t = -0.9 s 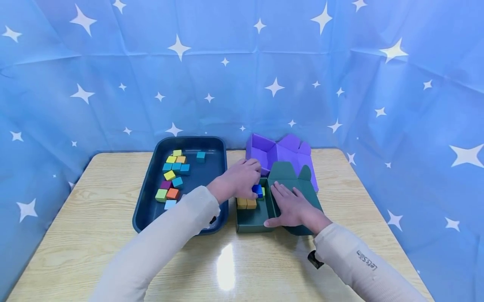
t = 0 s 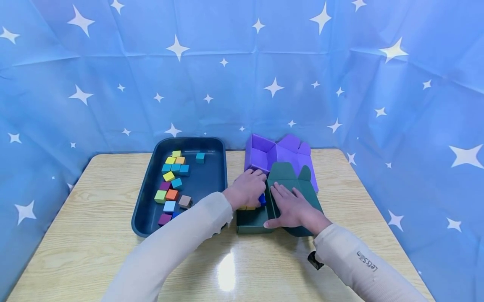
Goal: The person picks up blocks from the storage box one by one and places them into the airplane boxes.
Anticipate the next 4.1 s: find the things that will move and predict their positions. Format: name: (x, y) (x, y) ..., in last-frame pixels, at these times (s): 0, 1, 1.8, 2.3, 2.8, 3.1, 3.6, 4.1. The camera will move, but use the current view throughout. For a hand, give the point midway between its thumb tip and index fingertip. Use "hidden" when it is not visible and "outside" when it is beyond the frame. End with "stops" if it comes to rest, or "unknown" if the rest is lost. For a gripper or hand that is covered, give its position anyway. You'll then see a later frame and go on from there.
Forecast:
teal block: (176, 184) (176, 184) (176, 184) (178, 182) (179, 182) (179, 181) (192, 169) (229, 182)
left hand: (269, 197) (258, 192) (182, 181) (181, 184) (181, 186) (182, 184) (196, 173) (234, 183)

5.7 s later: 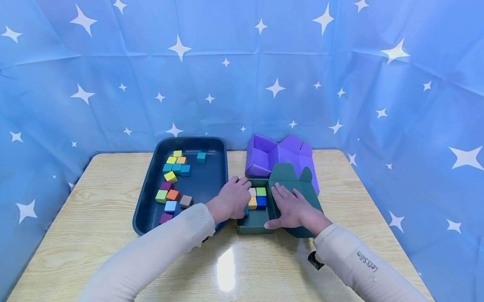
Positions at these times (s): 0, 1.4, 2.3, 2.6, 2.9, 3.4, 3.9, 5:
gray-brown block: (186, 201) (186, 201) (189, 197) (192, 190) (207, 186) (242, 191) (253, 204) (254, 209)
left hand: (250, 208) (195, 198) (191, 198) (195, 194) (210, 189) (245, 193) (256, 207) (260, 207)

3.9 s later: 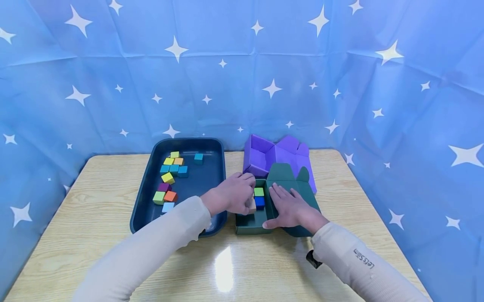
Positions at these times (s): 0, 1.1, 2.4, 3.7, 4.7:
red-orange block: (170, 196) (170, 196) (170, 196) (173, 190) (229, 187)
left hand: (254, 208) (257, 207) (179, 193) (176, 192) (235, 189)

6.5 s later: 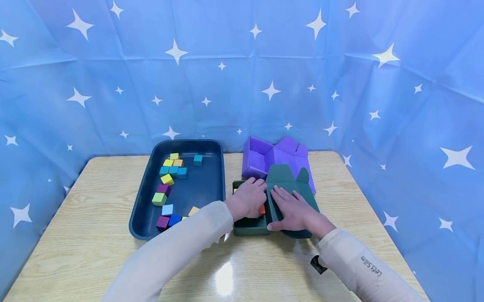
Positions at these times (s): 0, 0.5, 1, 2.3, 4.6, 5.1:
pale orange block: (194, 211) (194, 211) (194, 211) (195, 207) (241, 218) (241, 219)
left hand: (268, 207) (261, 199) (205, 181) (204, 208) (244, 219) (246, 213)

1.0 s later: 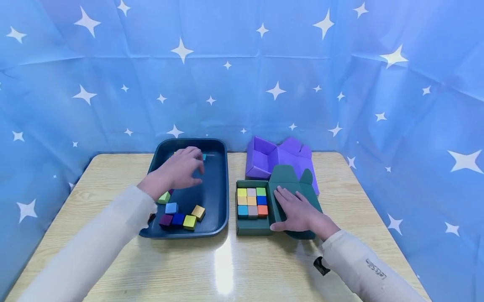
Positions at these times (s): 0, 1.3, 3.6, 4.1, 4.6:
pale orange block: (198, 212) (199, 206) (245, 218) stops
left hand: (209, 180) (208, 207) (248, 219) (250, 213) (224, 190)

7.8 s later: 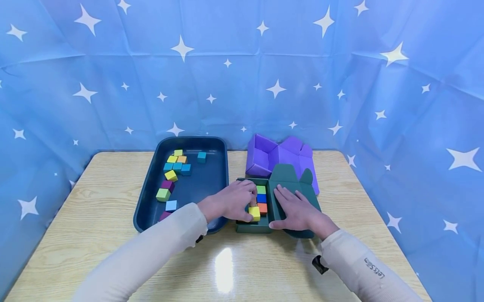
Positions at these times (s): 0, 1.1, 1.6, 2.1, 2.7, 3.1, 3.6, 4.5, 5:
light blue block: (171, 206) (171, 206) (171, 206) (171, 206) (171, 206) (171, 206) (173, 204) (185, 193) (228, 192)
left hand: (259, 214) (257, 217) (248, 200) (208, 183) (180, 200) (178, 206) (178, 206) (190, 195) (235, 195)

